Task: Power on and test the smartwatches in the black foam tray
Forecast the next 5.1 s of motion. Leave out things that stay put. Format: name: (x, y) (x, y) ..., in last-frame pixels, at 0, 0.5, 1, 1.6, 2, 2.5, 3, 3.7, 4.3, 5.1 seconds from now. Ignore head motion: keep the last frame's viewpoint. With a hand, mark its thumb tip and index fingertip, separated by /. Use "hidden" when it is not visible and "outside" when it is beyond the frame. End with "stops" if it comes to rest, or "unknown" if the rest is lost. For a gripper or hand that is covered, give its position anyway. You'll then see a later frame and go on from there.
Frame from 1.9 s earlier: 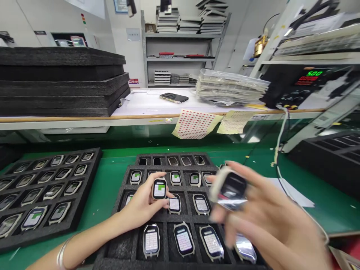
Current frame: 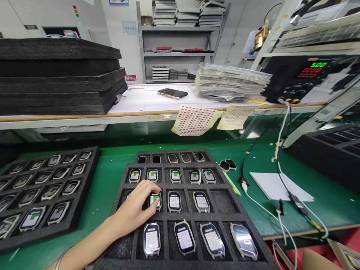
smartwatch with dark screen: hidden hidden (194, 183) (186, 189) stops
left hand: (155, 200)/(161, 194) (156, 200)/(162, 195) (156, 200)/(162, 196) (173, 146)/(169, 131) (185, 139)/(184, 139) (186, 136)/(186, 135) (188, 136)/(188, 135) (186, 137)/(186, 134) (183, 143)/(182, 139) (183, 201)/(184, 184)

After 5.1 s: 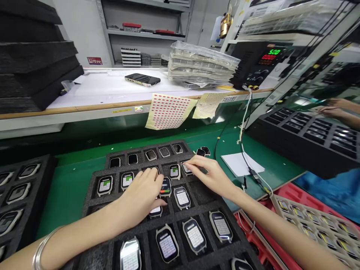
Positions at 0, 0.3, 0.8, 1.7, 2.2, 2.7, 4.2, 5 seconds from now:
smartwatch with dark screen: (165, 187) (169, 183) (155, 183) (173, 198) (162, 191) (162, 189) (161, 188) (167, 189)
light green pen: (206, 167) (206, 167) (206, 167) (210, 169) (222, 168) (202, 177) (188, 167) (191, 146)
left hand: (163, 201)/(164, 182) (168, 189)/(169, 179) (160, 189)/(159, 181) (174, 209)/(177, 188) (165, 200)/(168, 178) (166, 197)/(166, 182) (167, 196)/(163, 185) (173, 204)/(170, 180)
right hand: (188, 164)/(183, 168) (177, 180)/(170, 172) (175, 183)/(169, 175) (205, 160)/(195, 160) (221, 172)/(208, 155) (171, 178)/(166, 178) (157, 178)/(163, 182) (178, 128)/(173, 124)

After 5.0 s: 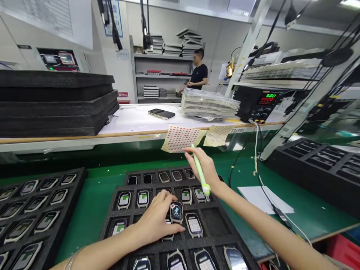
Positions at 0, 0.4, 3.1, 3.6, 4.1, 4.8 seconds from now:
light green pen: (200, 173) (231, 120) hidden outside (233, 151) (156, 113)
stack of clear plastic trays: (210, 105) (210, 105) (203, 96) (207, 108) (206, 102) (206, 102)
printed paper log form: hidden hidden hidden (264, 168) (253, 191) (142, 234)
left hand: (182, 229)/(180, 204) (180, 228)/(181, 204) (215, 108)/(214, 84) (219, 120)/(220, 95) (210, 184)/(203, 163) (105, 198)/(115, 199)
right hand: (187, 155)/(183, 151) (229, 107)/(225, 108) unknown

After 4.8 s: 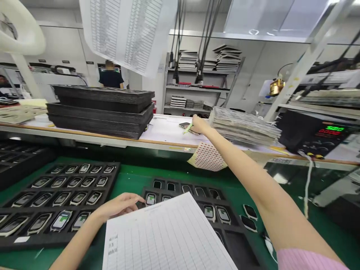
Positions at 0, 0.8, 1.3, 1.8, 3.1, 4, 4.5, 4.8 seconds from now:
light green pen: (187, 129) (190, 127) (189, 131) (188, 131) (200, 196) (177, 197) (174, 198) (175, 198)
printed paper log form: (166, 240) (165, 226) (166, 226) (166, 231) (161, 258) (154, 262) (151, 260) (147, 250)
smartphone in patterned case: (188, 127) (187, 123) (185, 121) (184, 122) (184, 133) stops
left hand: (139, 196)/(144, 200) (131, 198)/(133, 200) (133, 202)/(134, 203) (126, 201)/(130, 208) (118, 234)/(121, 211) (112, 234)/(110, 220) (111, 233)/(111, 219) (111, 228)/(113, 214)
right hand: (187, 125)/(190, 122) (189, 125)/(191, 121) (186, 130)/(189, 120) (186, 129)/(189, 121) (172, 194)/(170, 194) (155, 204)/(159, 206) (154, 208)/(158, 212) (152, 205)/(155, 209)

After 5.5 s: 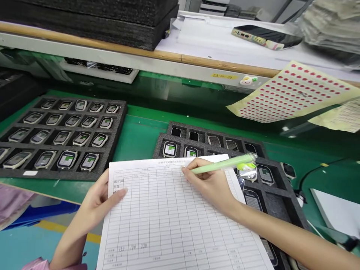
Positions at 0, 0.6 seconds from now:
light green pen: (222, 165) (243, 167)
right hand: (183, 167)/(190, 177) (196, 155)/(193, 157)

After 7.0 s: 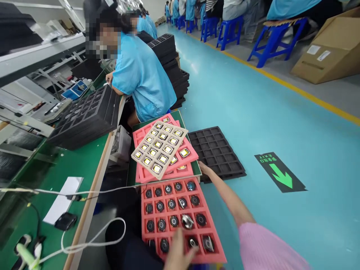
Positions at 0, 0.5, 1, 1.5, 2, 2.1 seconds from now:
empty pink foam tray: hidden hidden (210, 153) (321, 164) hidden hidden

